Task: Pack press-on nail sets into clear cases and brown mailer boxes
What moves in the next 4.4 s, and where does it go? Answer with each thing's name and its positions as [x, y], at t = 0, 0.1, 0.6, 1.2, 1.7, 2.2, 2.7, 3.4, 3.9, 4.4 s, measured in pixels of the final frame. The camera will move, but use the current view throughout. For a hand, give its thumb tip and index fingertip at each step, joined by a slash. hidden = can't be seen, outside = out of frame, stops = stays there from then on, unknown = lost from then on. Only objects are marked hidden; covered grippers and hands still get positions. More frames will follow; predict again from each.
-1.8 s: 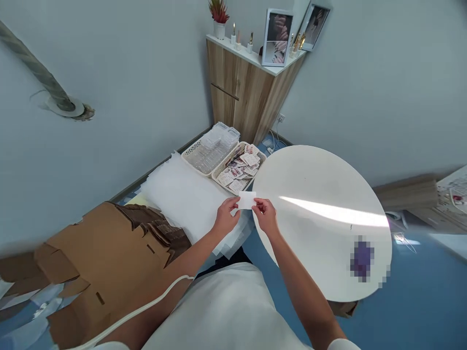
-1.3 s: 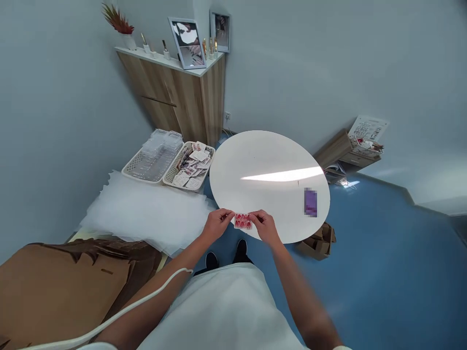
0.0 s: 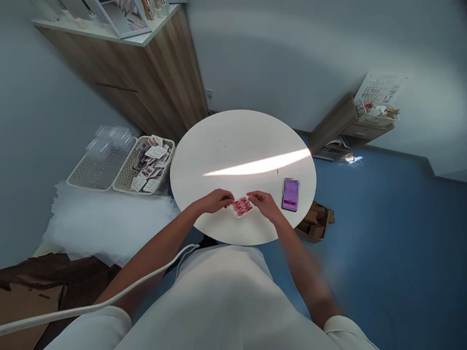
white card of red press-on nails: [242, 205] [239, 202] [233, 198] [217, 200] [201, 193] [186, 192] [185, 190] [180, 185] stops
left hand: [235, 203]/[233, 206] [233, 196]/[232, 200] [226, 199]/[228, 201] [211, 196]/[215, 197] [193, 200]/[198, 185] [180, 198]/[184, 187] [180, 200]/[181, 188] [177, 199]/[177, 186] [175, 200]/[174, 188] [174, 226]/[174, 217]
right hand: [250, 198]/[247, 197] [245, 195]/[243, 197] [244, 201]/[244, 203] [222, 211]/[228, 191] [205, 204]/[212, 186] [191, 200]/[196, 185] [189, 200]/[194, 185] [183, 198]/[189, 186] [188, 201]/[194, 191] [201, 223]/[201, 218]

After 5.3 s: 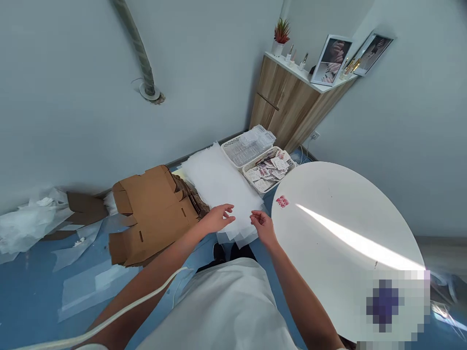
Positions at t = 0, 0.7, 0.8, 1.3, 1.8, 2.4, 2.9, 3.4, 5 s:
clear hinged plastic case: [249, 140] [249, 140] [249, 140] [248, 139] [249, 137] [251, 184] [293, 249] [370, 290] hidden
left hand: [235, 216]/[236, 207] [244, 158]/[243, 152] [245, 145]/[243, 137] [246, 143]/[246, 135] [244, 139]/[243, 134] [244, 189]/[243, 178] [283, 245]/[287, 232] [377, 289]/[387, 268] unknown
right hand: [252, 215]/[252, 211] [253, 151]/[255, 148] [253, 145]/[255, 143] [249, 140]/[252, 138] [252, 140]/[256, 136] [256, 206]/[261, 188] [305, 303]/[318, 261] [393, 310]/[396, 286] unknown

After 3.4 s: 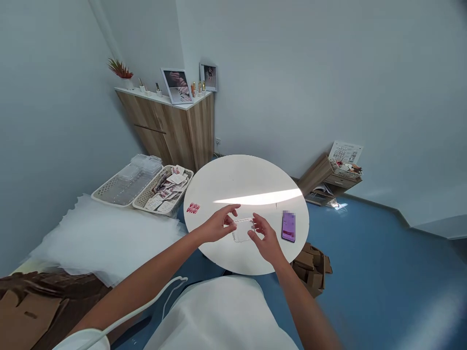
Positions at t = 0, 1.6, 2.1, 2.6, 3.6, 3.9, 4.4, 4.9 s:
clear hinged plastic case: [243, 228] hidden [251, 223] [254, 227] [256, 229] [256, 229] [248, 230] [246, 237]

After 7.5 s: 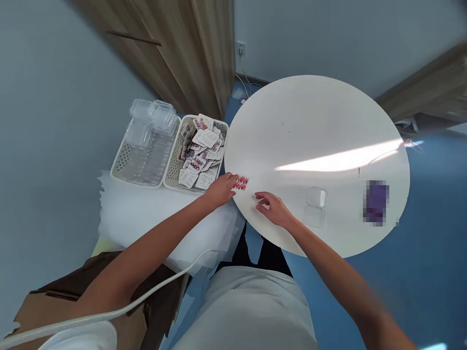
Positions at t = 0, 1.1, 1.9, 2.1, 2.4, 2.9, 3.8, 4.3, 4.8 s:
white card of red press-on nails: [240, 183] [242, 182] [320, 221] [325, 226] [319, 220] [315, 216] [318, 216] [316, 218] [321, 223]
left hand: [234, 193]/[240, 179] [235, 188]/[240, 174] [307, 229]/[321, 207] [313, 232]/[325, 212] [312, 229]/[318, 210] [307, 225]/[312, 206] [310, 226]/[311, 204] [309, 226]/[305, 207] [313, 232]/[309, 211]
right hand: [258, 207]/[254, 195] [245, 188]/[249, 176] [325, 234]/[333, 210] [329, 237]/[336, 215] [323, 231]/[327, 211] [319, 227]/[322, 208] [325, 224]/[331, 203] [324, 217]/[327, 199] [333, 219]/[328, 206]

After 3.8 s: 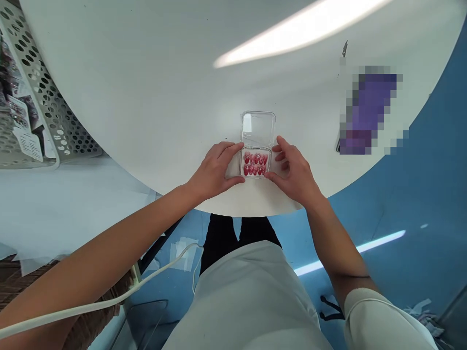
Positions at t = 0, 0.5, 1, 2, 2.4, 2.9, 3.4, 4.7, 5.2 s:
white card of red press-on nails: [255, 164] [254, 167] [254, 177] [293, 320] [273, 313] [255, 281] [262, 259] [149, 163] [95, 157]
clear hinged plastic case: [257, 148] [254, 151] [256, 160] [289, 297] [271, 294] [254, 268] [261, 249] [151, 161] [98, 157]
left hand: [246, 180]/[245, 146] [243, 181]/[239, 152] [243, 191]/[239, 159] outside/[246, 247] outside/[238, 238] [239, 313]/[237, 244] [251, 287]/[241, 237] [155, 186]/[137, 134] [104, 181]/[88, 136]
right hand: [268, 174]/[278, 136] [265, 164]/[275, 131] [270, 167]/[271, 144] [396, 335]/[339, 250] outside/[312, 244] [294, 324]/[293, 222] [286, 291]/[292, 203] [162, 190]/[182, 132] [118, 180]/[124, 129]

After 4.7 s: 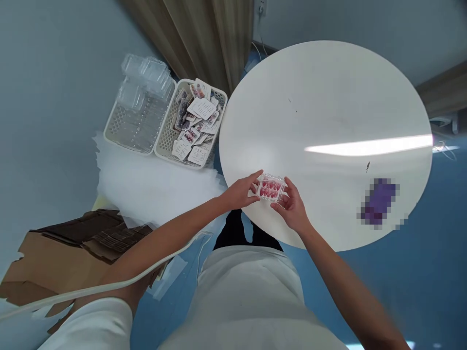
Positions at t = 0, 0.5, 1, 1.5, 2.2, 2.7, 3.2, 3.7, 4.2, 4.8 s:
white card of red press-on nails: [270, 189] [238, 175] [236, 168] [235, 162] stops
clear hinged plastic case: [270, 188] [238, 175] [236, 168] [235, 162] stops
left hand: [261, 200]/[264, 172] [232, 188]/[233, 162] [228, 179]/[228, 158] [230, 174]/[228, 156] [234, 176]/[227, 154] [231, 182]/[224, 163] [202, 242]/[197, 214] [106, 325]/[107, 285] [110, 296]/[110, 267] [114, 310]/[107, 275]
right hand: [274, 204]/[286, 179] [242, 190]/[254, 166] [239, 182]/[250, 159] [239, 174]/[247, 155] [238, 175]/[251, 154] [246, 188]/[261, 165] [234, 225]/[229, 209] [161, 270]/[152, 256] [121, 286]/[106, 272] [106, 268]/[103, 257]

